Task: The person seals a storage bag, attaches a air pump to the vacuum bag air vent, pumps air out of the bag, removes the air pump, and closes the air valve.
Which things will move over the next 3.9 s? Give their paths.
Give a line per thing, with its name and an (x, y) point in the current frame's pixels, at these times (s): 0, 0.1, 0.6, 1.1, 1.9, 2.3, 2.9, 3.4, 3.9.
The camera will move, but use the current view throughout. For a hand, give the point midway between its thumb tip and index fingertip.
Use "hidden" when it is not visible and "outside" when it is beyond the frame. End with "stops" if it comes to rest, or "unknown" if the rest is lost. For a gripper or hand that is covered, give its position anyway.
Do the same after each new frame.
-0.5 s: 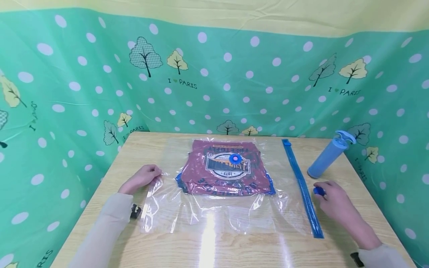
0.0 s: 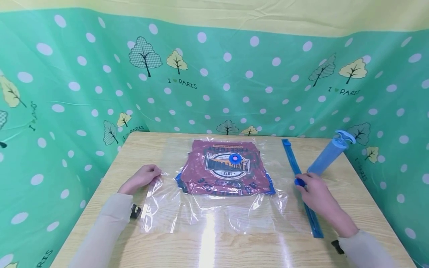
small blue valve cap: (300, 182) (297, 181) (286, 177) (278, 174) (261, 168) (254, 165) (241, 158) (234, 159) (234, 160)
right hand: (295, 183) (293, 181) (282, 177) (274, 174) (257, 167) (249, 165) (237, 159) (232, 158) (234, 161)

